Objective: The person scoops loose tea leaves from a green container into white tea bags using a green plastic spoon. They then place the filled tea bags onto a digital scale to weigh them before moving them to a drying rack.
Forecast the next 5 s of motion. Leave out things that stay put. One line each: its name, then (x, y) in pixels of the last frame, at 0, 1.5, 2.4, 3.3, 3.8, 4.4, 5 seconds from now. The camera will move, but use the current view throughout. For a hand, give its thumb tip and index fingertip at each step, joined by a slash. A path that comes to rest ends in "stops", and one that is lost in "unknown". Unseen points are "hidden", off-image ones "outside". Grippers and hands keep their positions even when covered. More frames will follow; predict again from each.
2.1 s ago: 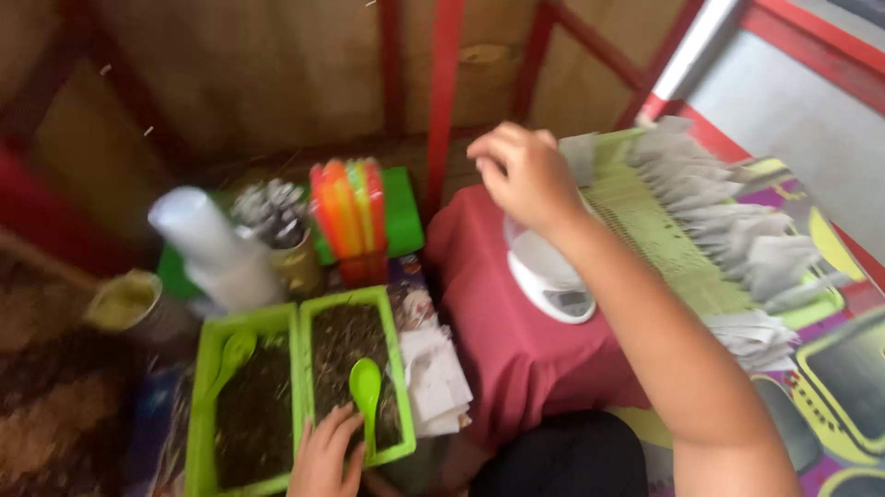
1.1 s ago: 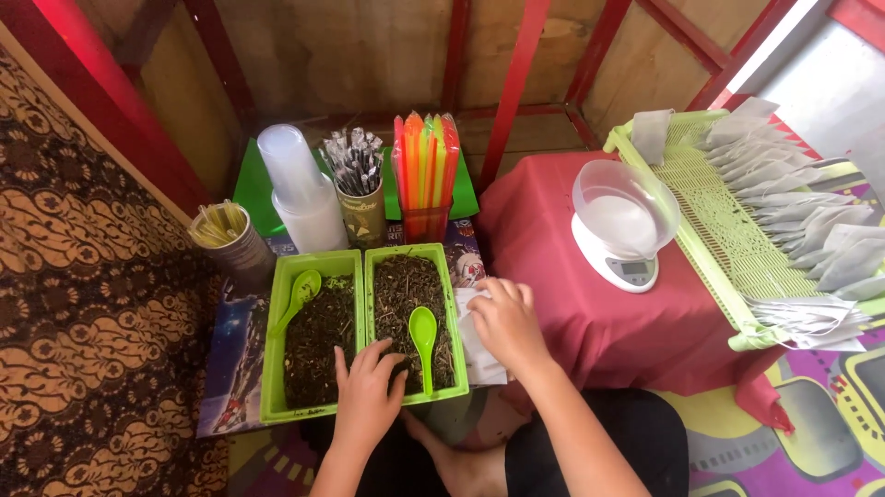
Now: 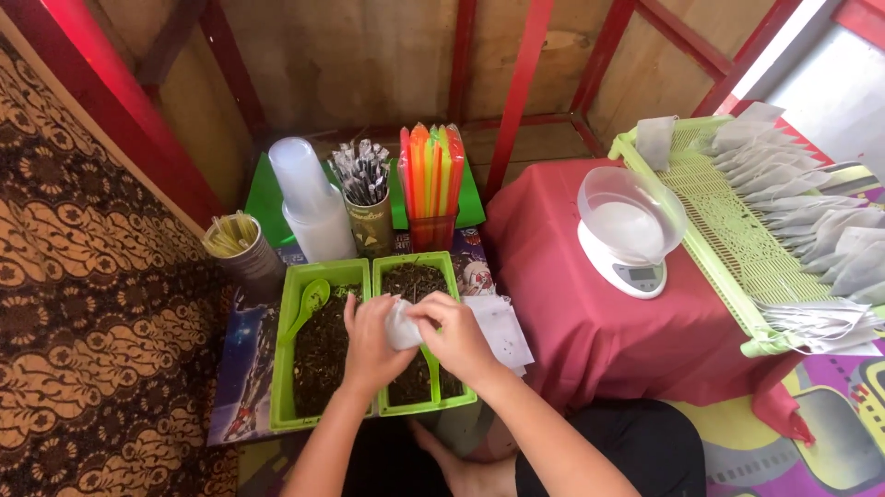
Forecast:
green plastic spoon: (431, 366) (431, 366) (439, 311) (435, 326) (447, 319) (437, 326) (419, 332)
white tea bag: (404, 326) (364, 325) (385, 352) (389, 356) stops
left hand: (414, 337)/(398, 300) (388, 327)/(370, 314) (411, 360)/(385, 322) (412, 361)/(387, 323) (413, 362)/(381, 320) (414, 367)/(385, 330) (399, 381)/(398, 328)
right hand: (417, 318)/(404, 316) (415, 338)/(400, 333) (432, 336)/(435, 338) (456, 324)/(445, 324) (484, 315)/(470, 319) (477, 316)/(465, 323) (436, 323)/(427, 333)

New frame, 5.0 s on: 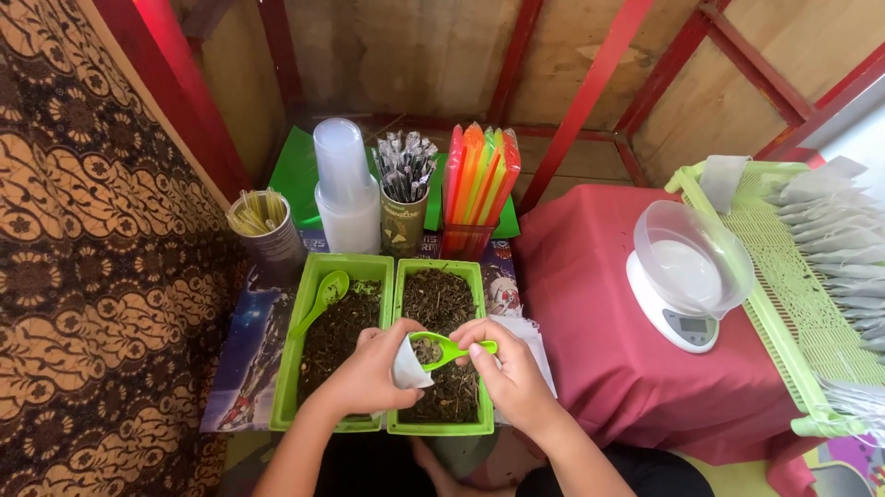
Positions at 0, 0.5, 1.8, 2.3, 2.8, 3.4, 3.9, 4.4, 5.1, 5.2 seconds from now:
green plastic spoon: (448, 349) (445, 349) (465, 307) (457, 323) (469, 332) (470, 335) (430, 345) (424, 343) (418, 356) (417, 360)
white tea bag: (409, 364) (412, 343) (402, 347) (399, 345) (400, 349) (401, 351) (399, 360) stops
left hand: (417, 397)/(422, 338) (426, 357)/(409, 320) (427, 362)/(408, 322) (425, 362)/(404, 321) (425, 365)/(404, 322) stops
right hand: (471, 345)/(461, 354) (468, 359)/(457, 365) (466, 341)/(459, 327) (463, 348)/(457, 339) (505, 332)/(489, 332) (516, 336)/(494, 337) (464, 349)/(452, 355) (450, 368)/(437, 361) (441, 394)/(422, 393) (445, 394)/(426, 392)

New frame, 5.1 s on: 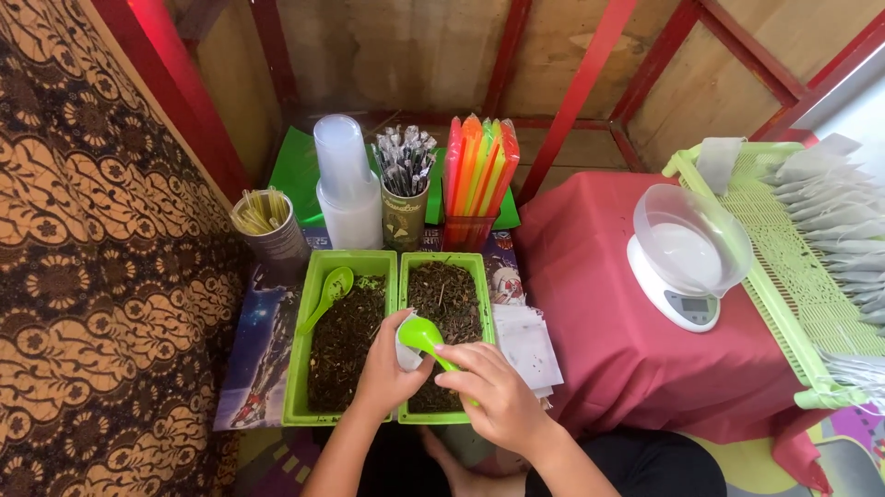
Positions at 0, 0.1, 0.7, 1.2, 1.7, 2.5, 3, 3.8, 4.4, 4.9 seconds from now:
green plastic spoon: (431, 344) (431, 348) (477, 324) (473, 321) (457, 329) (475, 328) (477, 330) (449, 307) (415, 308) (478, 307)
white tea bag: (407, 349) (407, 349) (407, 340) (395, 338) (398, 338) (401, 340) (412, 339) (365, 343) (391, 341) (383, 320)
left hand: (429, 357)/(413, 313) (431, 357)/(413, 314) (429, 352)/(407, 313) (420, 345)/(401, 311) (423, 345)/(402, 310) (426, 350)/(402, 312) (436, 349)/(410, 311) (391, 357)/(368, 319) (421, 356)/(417, 307) (406, 330)/(398, 286)
right hand: (456, 380)/(438, 380) (460, 379)/(441, 379) (485, 352)/(478, 344) (484, 340)/(477, 333) (469, 334)/(463, 333) (505, 325)/(495, 329) (514, 323)/(502, 325) (495, 281)/(486, 287) (429, 291)/(421, 294) (514, 312)/(501, 309)

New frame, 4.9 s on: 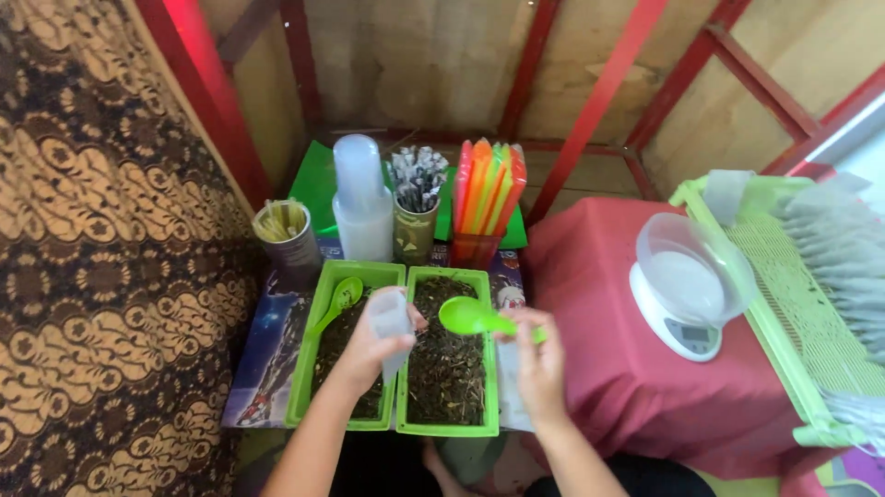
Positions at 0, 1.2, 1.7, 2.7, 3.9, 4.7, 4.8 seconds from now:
green plastic spoon: (483, 320) (489, 363) (489, 363) (489, 363) (484, 330) (487, 316) (491, 317)
white tea bag: (391, 329) (487, 339) (489, 337) (491, 358) (425, 350) (442, 352) (445, 352)
left hand: (413, 339)/(407, 296) (477, 323)/(488, 322) (484, 327)/(472, 308) (493, 362)/(493, 354) (422, 346)/(412, 318) (447, 348)/(439, 346) (450, 349)/(440, 348)
right hand: (517, 327)/(505, 324) (498, 330)/(492, 323) (495, 330)/(495, 327) (514, 364)/(504, 358) (484, 341)/(493, 345) (500, 311)/(493, 309) (508, 311)/(498, 312)

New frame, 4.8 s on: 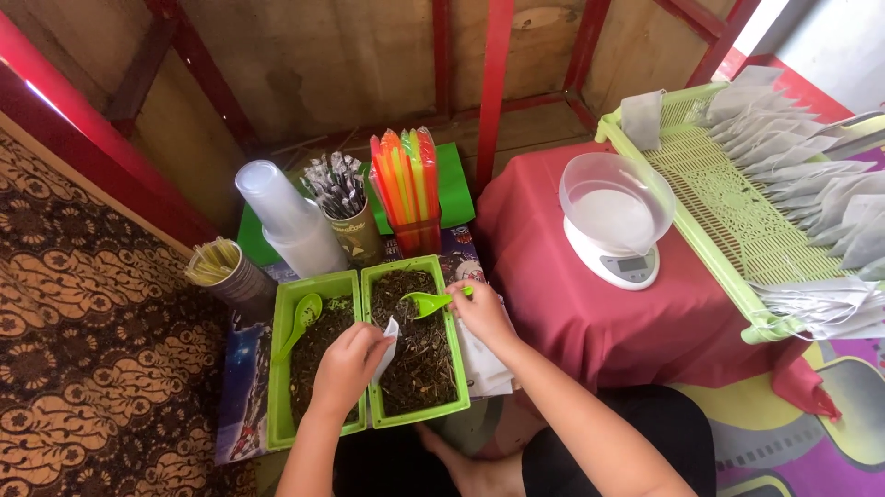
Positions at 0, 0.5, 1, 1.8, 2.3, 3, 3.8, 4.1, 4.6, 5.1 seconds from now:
green plastic spoon: (436, 301) (433, 291) (428, 295) (408, 301) (413, 311) (398, 316) (391, 318) (393, 317) (397, 321) (442, 299)
white tea bag: (386, 348) (395, 348) (393, 350) (397, 347) (398, 357) (392, 354) (388, 352) (386, 347) (394, 347) (373, 332)
left hand: (390, 343)/(380, 344) (396, 350)/(386, 345) (381, 356)/(370, 348) (393, 347)/(380, 350) (393, 348)/(381, 351) (383, 336)/(374, 344) (380, 337)/(377, 341) (403, 357)/(355, 309) (411, 362)/(355, 310) (393, 345)/(326, 302)
right hand: (452, 290)/(444, 293) (463, 280)/(454, 282) (455, 280)/(447, 285) (435, 283)/(428, 284) (436, 294)/(428, 290) (413, 309)/(406, 313) (411, 314)/(404, 318) (406, 328)/(405, 328) (418, 334)/(408, 330) (469, 307)/(461, 292)

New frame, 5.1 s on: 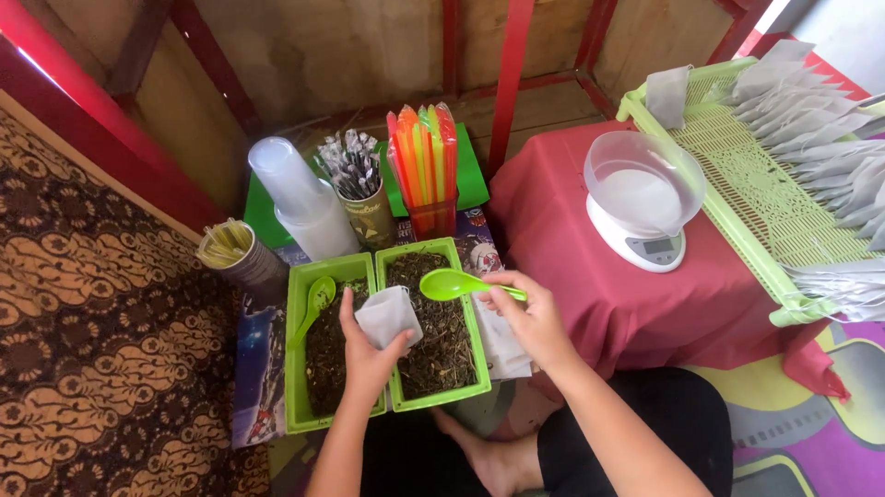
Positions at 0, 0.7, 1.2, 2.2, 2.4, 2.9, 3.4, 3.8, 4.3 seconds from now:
green plastic spoon: (462, 284) (445, 331) (460, 322) (432, 285) (412, 298) (410, 305) (456, 293) (442, 311) (460, 300)
left hand: (409, 332)/(340, 288) (414, 336)/(384, 304) (401, 328)/(381, 306) (425, 347)/(397, 305) (425, 348)/(398, 315) (421, 342)/(397, 314) (398, 324)/(401, 324) (405, 331)/(400, 325) (409, 337)/(399, 323)
right hand: (489, 292)/(481, 277) (463, 344)/(455, 333) (490, 315)/(479, 314) (456, 276)/(445, 274) (435, 304)/(424, 296) (432, 323)/(415, 317) (477, 300)/(469, 290) (454, 319)/(448, 313) (492, 291)/(479, 290)

